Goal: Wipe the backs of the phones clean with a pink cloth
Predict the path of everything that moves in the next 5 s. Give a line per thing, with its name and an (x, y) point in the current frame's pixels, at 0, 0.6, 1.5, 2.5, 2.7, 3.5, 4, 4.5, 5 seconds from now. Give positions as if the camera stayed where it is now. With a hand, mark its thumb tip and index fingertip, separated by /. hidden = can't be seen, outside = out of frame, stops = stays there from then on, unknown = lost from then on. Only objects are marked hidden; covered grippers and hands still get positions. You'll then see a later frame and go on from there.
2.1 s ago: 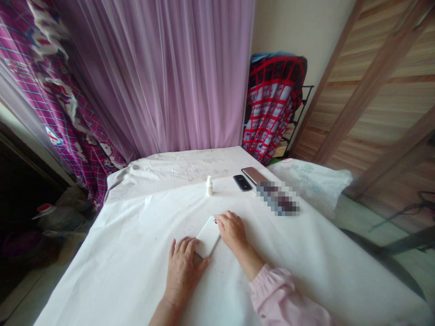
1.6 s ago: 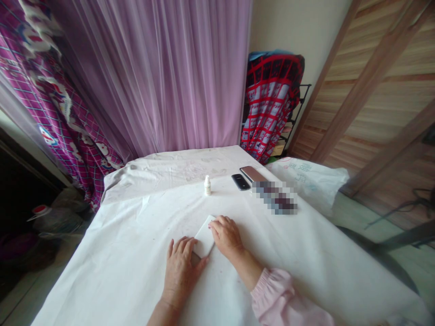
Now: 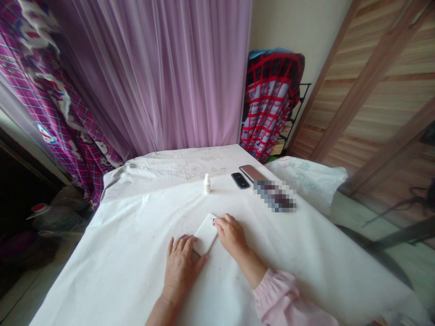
right hand: (218, 223)/(213, 223) (221, 220)/(218, 220) (218, 222)/(214, 222) (214, 224)/(210, 226) (215, 221)/(211, 222) (211, 224)/(208, 227) (214, 219)/(210, 220) (212, 215)/(209, 217) (209, 223)/(205, 224)

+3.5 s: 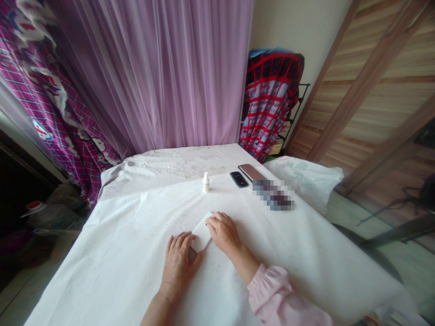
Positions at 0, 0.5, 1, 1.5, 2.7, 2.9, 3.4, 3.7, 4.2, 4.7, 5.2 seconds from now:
right hand: (209, 223)/(206, 225) (212, 217)/(209, 218) (211, 214)/(208, 216) (208, 221)/(204, 222) (211, 210)/(209, 213) (208, 211)/(207, 214) (203, 218)/(202, 221) (212, 211)/(210, 213) (218, 216)/(219, 219) (222, 219)/(222, 223) (209, 229)/(206, 230)

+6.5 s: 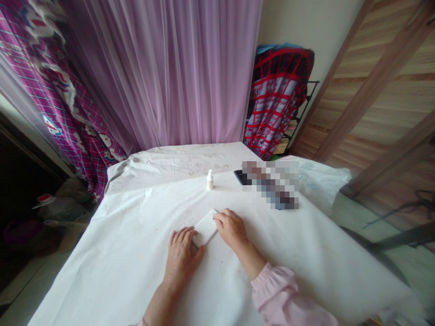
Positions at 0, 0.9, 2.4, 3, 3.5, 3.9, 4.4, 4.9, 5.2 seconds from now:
left hand: (199, 245)/(197, 235) (199, 245)/(197, 234) (198, 244)/(194, 228) stops

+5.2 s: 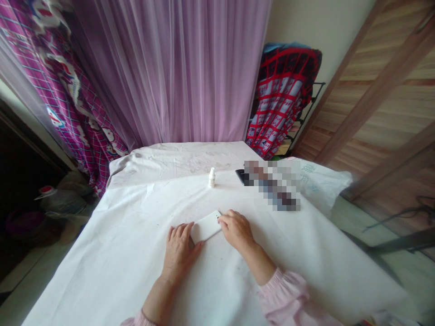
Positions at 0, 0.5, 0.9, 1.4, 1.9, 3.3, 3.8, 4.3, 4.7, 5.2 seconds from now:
right hand: (221, 220)/(219, 223) (221, 213)/(219, 216) (217, 210)/(215, 214) (215, 217)/(213, 220) (221, 222)/(217, 224) (218, 209)/(216, 211) (211, 213)/(209, 216) (218, 210)/(215, 212) (221, 215)/(219, 216) (224, 218)/(222, 219)

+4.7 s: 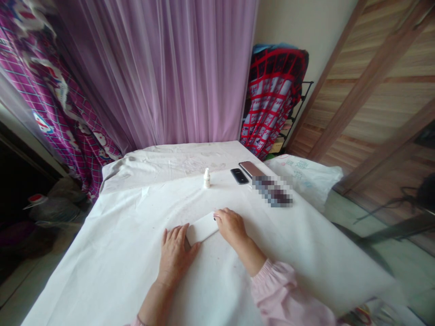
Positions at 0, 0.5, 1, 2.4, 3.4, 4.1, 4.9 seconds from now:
white smartphone: (202, 228) (202, 227) (200, 227) (194, 220) (204, 231) (202, 231) (211, 218)
pink cloth: hidden (220, 221) hidden (215, 214) (221, 215) (198, 233) (223, 221)
left hand: (194, 241)/(188, 225) (197, 242)/(189, 227) (200, 242)/(190, 228) (197, 237)/(184, 219) (197, 250)/(188, 230) (195, 248)/(189, 230) (206, 227)/(205, 219)
right hand: (217, 215)/(215, 217) (219, 218)/(218, 220) (210, 224)/(206, 226) (216, 215)/(212, 214) (219, 211)/(215, 212) (200, 232)/(196, 235) (222, 209)/(224, 211)

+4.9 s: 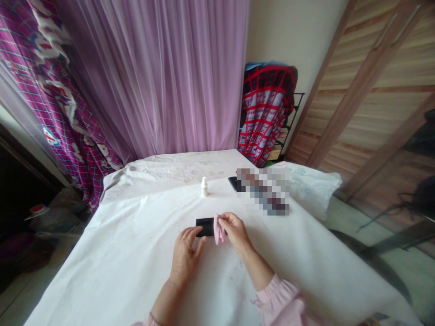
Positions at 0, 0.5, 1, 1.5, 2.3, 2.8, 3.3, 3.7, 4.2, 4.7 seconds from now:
white smartphone: (207, 227) (208, 227) (222, 231) (239, 202) (236, 206) (238, 208) (238, 208) (238, 208) (234, 207) (211, 215)
pink cloth: (218, 230) (187, 232) (188, 236) (189, 234) (186, 231) (184, 229) (191, 236) (189, 238) (189, 240) (186, 241)
small black phone: (236, 184) (236, 184) (236, 184) (236, 184) (236, 184) (233, 181) (231, 179) (236, 199) (236, 202) (212, 209)
left hand: (202, 237)/(202, 228) (187, 235)/(186, 231) stops
right hand: (217, 218)/(220, 220) (215, 229)/(215, 216) (229, 229)/(227, 223) (245, 210)/(241, 205) (240, 201)/(239, 199) (232, 187)/(237, 184) (232, 184)/(236, 182) (239, 205)/(241, 197) (236, 211)/(242, 199) (213, 216)/(214, 204)

